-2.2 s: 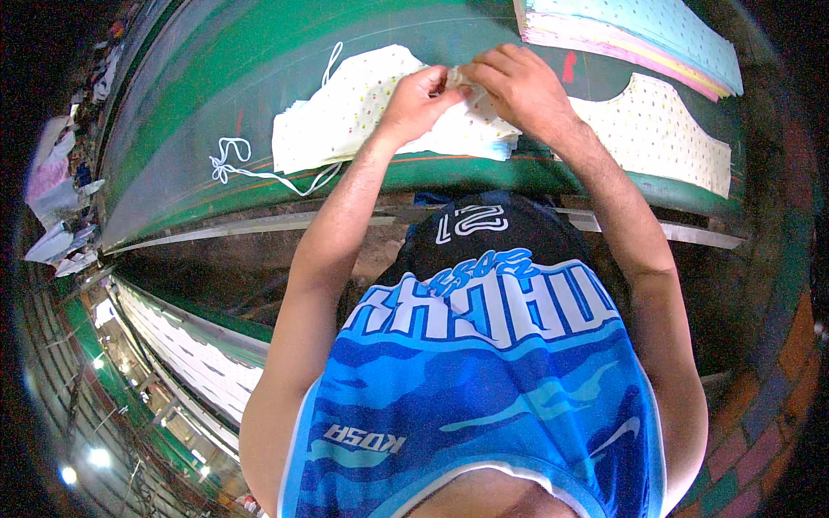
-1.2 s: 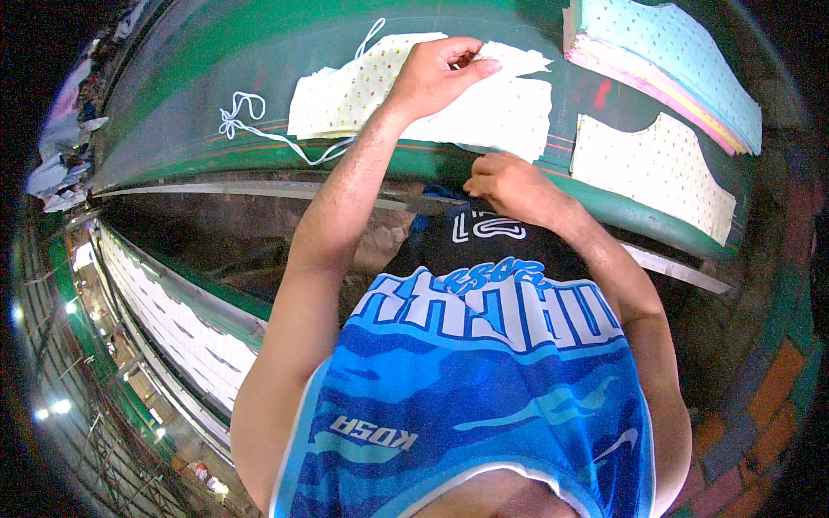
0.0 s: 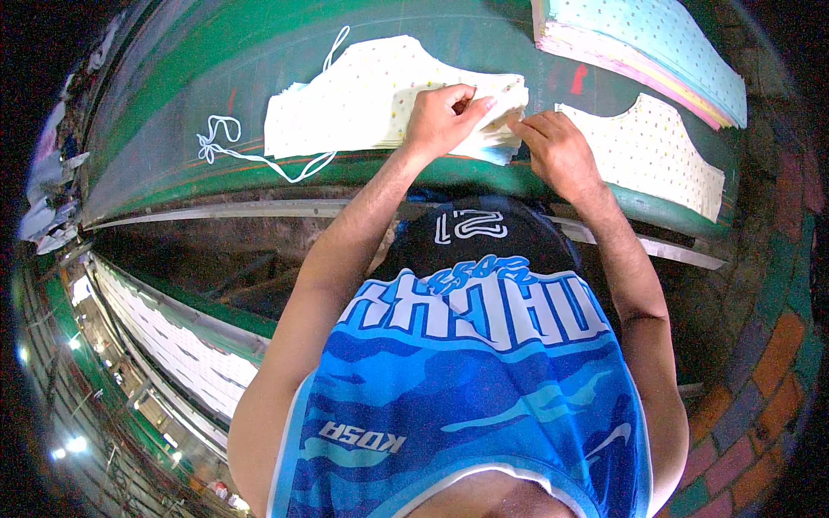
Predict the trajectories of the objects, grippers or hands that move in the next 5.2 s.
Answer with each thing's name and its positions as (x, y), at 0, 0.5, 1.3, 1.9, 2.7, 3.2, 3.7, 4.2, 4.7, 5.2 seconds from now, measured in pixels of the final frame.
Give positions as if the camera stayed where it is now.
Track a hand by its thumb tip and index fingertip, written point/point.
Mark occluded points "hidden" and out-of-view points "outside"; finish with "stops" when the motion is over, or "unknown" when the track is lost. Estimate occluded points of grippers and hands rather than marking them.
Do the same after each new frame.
left hand: (490, 102)/(471, 111) (491, 107)/(467, 117) (463, 87)/(466, 82) (472, 95)/(470, 90) (489, 118)/(490, 95) (457, 78)/(452, 60) (479, 86)/(473, 73) (497, 90)/(488, 81) (503, 110)/(495, 98) (511, 124)/(502, 109)
right hand: (534, 143)/(515, 124) (533, 136)/(519, 126) (511, 134)/(504, 124) (514, 136)/(513, 130) (505, 125)/(487, 104) (511, 143)/(504, 129) (511, 145)/(511, 137) (520, 148)/(509, 134) (529, 141)/(512, 127) (524, 128)/(523, 117)

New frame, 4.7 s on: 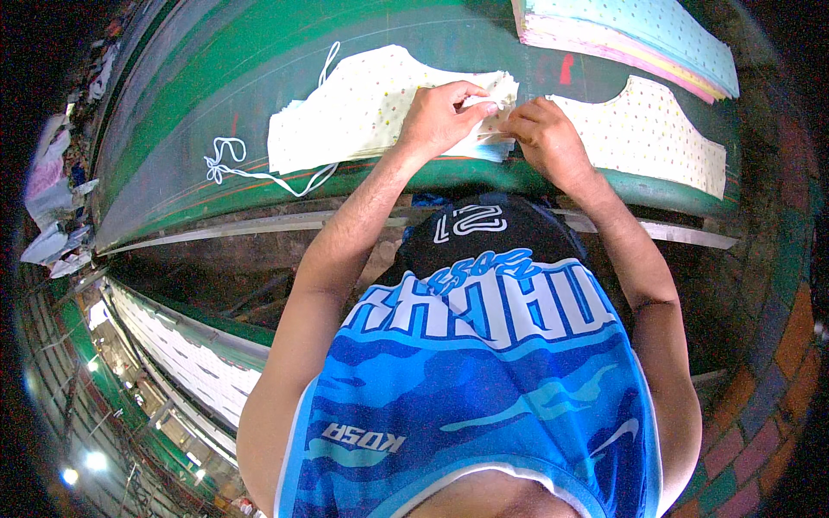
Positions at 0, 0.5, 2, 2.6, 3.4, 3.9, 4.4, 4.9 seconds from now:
bundle of cream patterned fabric panels: (383, 106) (385, 105) (385, 106) (382, 104) (384, 106) (390, 105) (381, 102) (342, 101)
left hand: (493, 108)/(485, 97) (502, 120)/(493, 107) (478, 104)/(470, 74) (464, 88)/(459, 63) (465, 102)/(465, 78) (487, 126)/(488, 108) (476, 115)/(492, 99) (328, 145)/(396, 99)
right hand: (522, 136)/(504, 123) (515, 123)/(513, 112) (493, 111)/(492, 94) (496, 98)/(491, 75) (513, 90)/(504, 84) (512, 95)/(517, 89) (514, 58)/(473, 93) (354, 62)/(362, 37)

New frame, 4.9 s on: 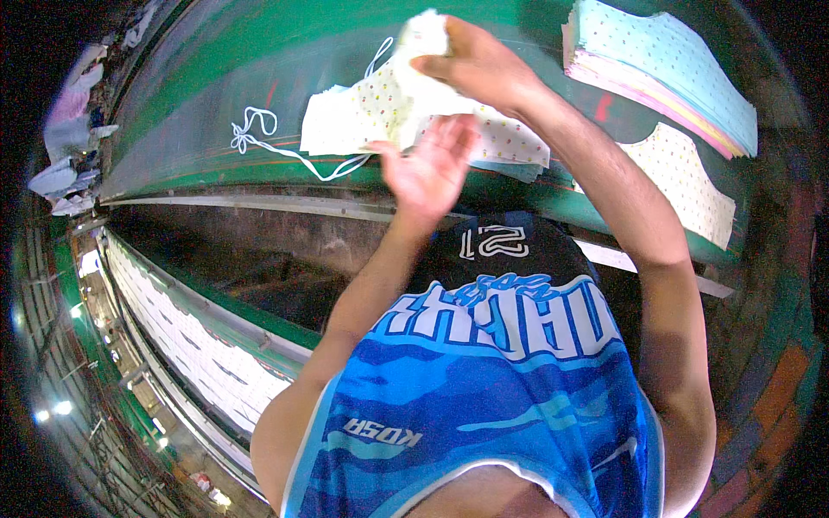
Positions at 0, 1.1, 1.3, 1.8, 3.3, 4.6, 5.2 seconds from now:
bundle of cream patterned fabric panels: (392, 98) (463, 122) (460, 125) outside (424, 25) stops
left hand: (366, 139)/(441, 107) (298, 107)/(285, 89) (333, 124)/(329, 118) (286, 21)/(292, 7) (422, 103)/(416, 78) (522, 150)/(517, 146) (508, 131)/(508, 129)
right hand: (413, 63)/(423, 40) (583, 187)/(572, 173) (581, 172)/(575, 158) (571, 7)/outside (545, 155)/(549, 142) (545, 178)/(544, 161) (515, 116)/(519, 103)

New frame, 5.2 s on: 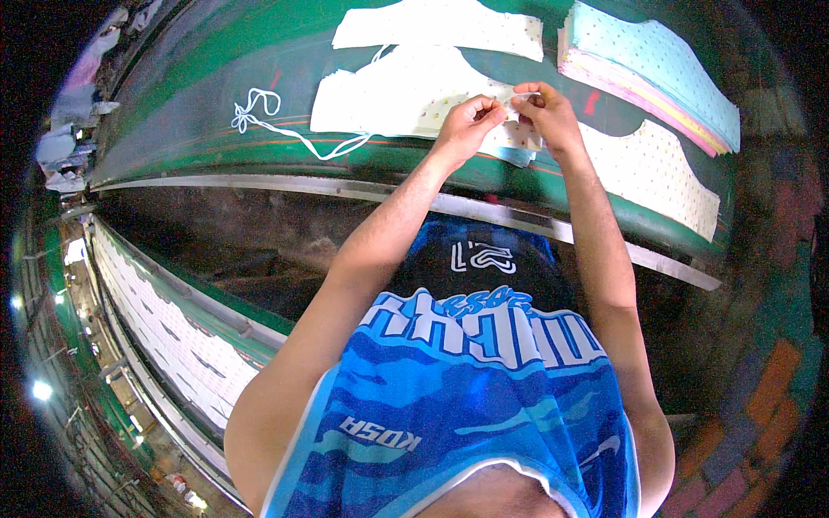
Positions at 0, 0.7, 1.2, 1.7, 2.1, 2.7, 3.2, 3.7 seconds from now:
cream patterned fabric panel: (425, 93) (400, 68) (411, 90) (449, 62) (459, 85) (445, 91) (440, 92) (437, 96)
left hand: (505, 112)/(505, 112) (365, 89)/(388, 75) (315, 82)/(315, 77) (335, 78)/(338, 61) (345, 99)/(347, 78) (329, 120)/(330, 88) (329, 122)/(324, 86) (404, 120)/(410, 92)
right hand: (511, 100)/(515, 91) (472, 2)/outside (577, 67)/(584, 54) (620, 97)/(630, 71) (581, 122)/(591, 93) (553, 137)/(564, 102) (549, 142)/(560, 103) (544, 146)/(556, 107)

